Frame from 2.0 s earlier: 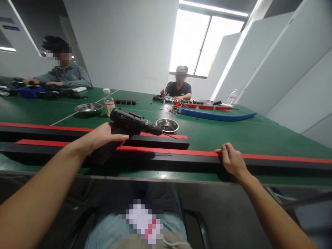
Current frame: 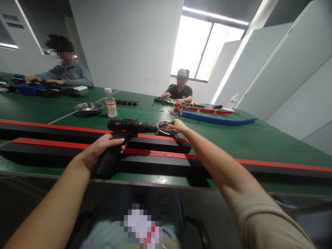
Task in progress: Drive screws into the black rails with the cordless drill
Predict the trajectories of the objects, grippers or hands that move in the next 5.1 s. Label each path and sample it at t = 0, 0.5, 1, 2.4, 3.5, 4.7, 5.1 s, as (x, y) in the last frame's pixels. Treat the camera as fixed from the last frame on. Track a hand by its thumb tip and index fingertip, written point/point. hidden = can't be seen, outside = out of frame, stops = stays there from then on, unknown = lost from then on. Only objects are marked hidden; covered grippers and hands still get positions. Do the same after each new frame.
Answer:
black cordless drill: (122, 134) (123, 136) (125, 137) (174, 114) (152, 122) (127, 135) (125, 135)
long black rail with red strip: (171, 161) (171, 161) (171, 161) (171, 161) (187, 164) stops
small dark screw: hidden (182, 139) (179, 142) (178, 157) hidden hidden hidden
left hand: (125, 141)/(124, 145) (126, 143)/(125, 146) (127, 145)/(125, 151) (165, 123)/(165, 116) (141, 127)/(145, 119) (132, 144)/(131, 146) (130, 144)/(130, 145)
right hand: (168, 127)/(171, 129) (182, 137)/(180, 145) (180, 140)/(179, 149) (179, 145)/(178, 148) (182, 151)/(180, 153) (169, 128)/(170, 127) (167, 132)/(168, 131)

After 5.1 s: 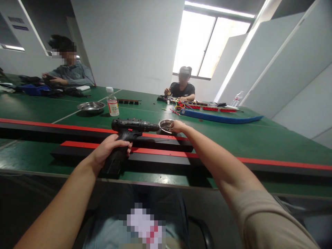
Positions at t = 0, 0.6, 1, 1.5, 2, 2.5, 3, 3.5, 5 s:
black cordless drill: (127, 133) (128, 135) (128, 136) (128, 137) (128, 137) (129, 133) (131, 124) hidden hidden
long black rail with red strip: (189, 163) (189, 163) (189, 163) (189, 163) (189, 163) (189, 163) (189, 163) (189, 163) (211, 166)
small dark screw: hidden (178, 132) (182, 139) (181, 139) (180, 140) (181, 140) (172, 154) hidden hidden
left hand: (132, 143)/(131, 144) (131, 146)/(131, 147) (130, 149)/(130, 149) (130, 150)/(129, 150) (130, 151)/(130, 150) (132, 146)/(129, 146) (122, 136)/(128, 122) unknown
right hand: (169, 131)/(170, 130) (177, 132)/(178, 134) (182, 137)/(182, 143) (181, 138)/(181, 145) (180, 138)/(181, 145) (181, 137)/(181, 145) (178, 140)/(179, 144) (179, 142)/(179, 145) (188, 149)/(187, 147)

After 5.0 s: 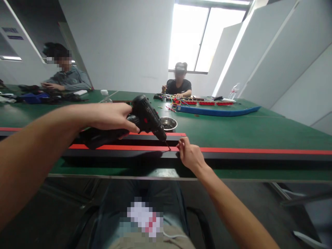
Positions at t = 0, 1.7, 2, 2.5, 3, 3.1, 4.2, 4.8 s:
long black rail with red strip: (200, 157) (211, 156) stops
small dark screw: hidden hidden hidden (177, 134) (178, 134) (178, 134) (178, 137) (158, 146)

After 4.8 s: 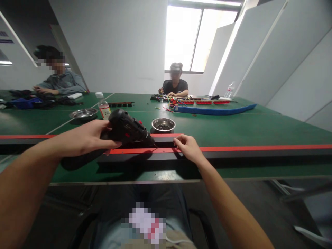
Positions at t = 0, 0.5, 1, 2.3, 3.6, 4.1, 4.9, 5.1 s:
black cordless drill: (120, 130) (124, 124) hidden (128, 129) (123, 129) (123, 129) (129, 132) (132, 135)
long black rail with red strip: (213, 156) (213, 156) (213, 156) (220, 155) (217, 155) stops
small dark screw: (158, 149) (164, 152) hidden hidden hidden hidden hidden hidden
right hand: (173, 139)/(174, 144) (174, 140)/(174, 145) (174, 141)/(174, 146) (183, 145)/(182, 146) (163, 126)/(164, 124) (164, 122)/(165, 123) (178, 130)/(177, 135) (181, 128)/(180, 133)

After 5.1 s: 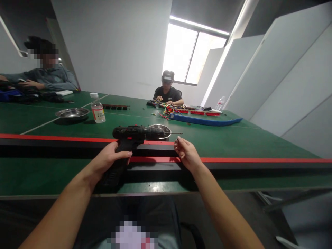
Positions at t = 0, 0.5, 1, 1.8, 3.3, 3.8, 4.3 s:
black cordless drill: (128, 141) (124, 142) (125, 145) (127, 145) hidden hidden (118, 113)
small dark screw: (178, 138) (177, 140) (181, 138) (181, 141) hidden hidden (128, 160)
left hand: (134, 153)/(130, 153) (131, 154)/(126, 159) stops
right hand: (178, 137)/(177, 142) (179, 139)/(178, 141) (182, 138)/(182, 143) (182, 138)/(182, 144) (169, 146)/(169, 151) (166, 149)/(167, 154) (167, 149)/(168, 154)

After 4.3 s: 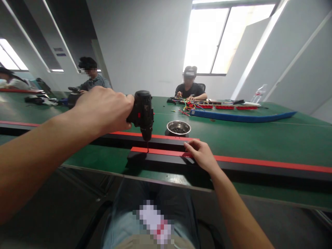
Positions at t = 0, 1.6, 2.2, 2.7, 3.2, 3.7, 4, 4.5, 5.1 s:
black cordless drill: (140, 111) (121, 111) (146, 130) (146, 132) (147, 132) (148, 135) (152, 137) stops
small dark screw: hidden hidden hidden hidden hidden (191, 133) (204, 136) (203, 137) (201, 140)
left hand: (136, 122)/(127, 112) (126, 129)/(124, 118) (153, 133)/(152, 138) (153, 135)/(152, 139) (154, 136)/(153, 140) (155, 139)/(155, 143) (157, 144)/(155, 147) (156, 147)/(155, 149) (157, 148)/(155, 149)
right hand: (184, 144)/(186, 150) (188, 138)/(188, 144) (179, 126)/(183, 127) (178, 131)/(179, 130) unknown

